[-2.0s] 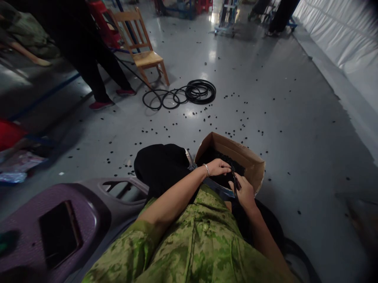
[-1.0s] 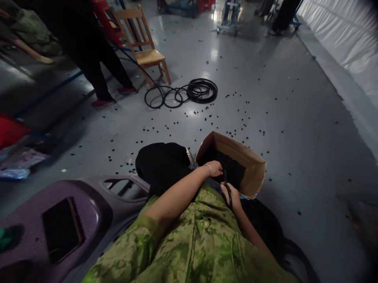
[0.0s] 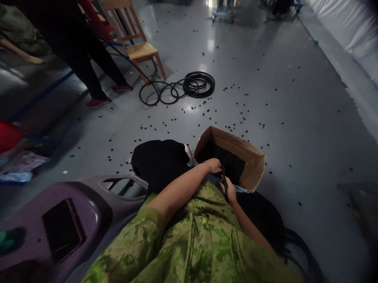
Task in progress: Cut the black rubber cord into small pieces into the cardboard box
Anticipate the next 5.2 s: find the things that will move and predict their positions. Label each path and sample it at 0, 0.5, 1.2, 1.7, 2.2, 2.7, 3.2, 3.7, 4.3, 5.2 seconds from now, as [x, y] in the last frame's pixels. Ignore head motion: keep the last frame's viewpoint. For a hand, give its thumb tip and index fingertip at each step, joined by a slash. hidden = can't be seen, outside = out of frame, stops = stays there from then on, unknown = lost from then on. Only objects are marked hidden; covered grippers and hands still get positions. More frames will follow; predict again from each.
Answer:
black rubber cord: [221, 171] [222, 170] [225, 172] [226, 172] [224, 170] [223, 171] [226, 172] [226, 173] [226, 174] [215, 163]
left hand: [220, 171]/[219, 174] [221, 170]/[219, 172] [223, 173]/[222, 174] [224, 173]/[223, 173] [221, 169]/[220, 172] [222, 171]/[221, 174] [225, 172]/[223, 175] [225, 174]/[224, 177] [226, 174]/[225, 177] [216, 173]/[217, 162]

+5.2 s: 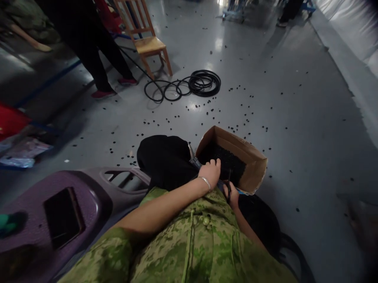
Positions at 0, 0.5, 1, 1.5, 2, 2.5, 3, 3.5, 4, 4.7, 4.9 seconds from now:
black rubber cord: [217, 163] [207, 162] [206, 160] stops
left hand: [217, 173]/[219, 162] [224, 168]/[223, 165] [226, 170]/[224, 169] stops

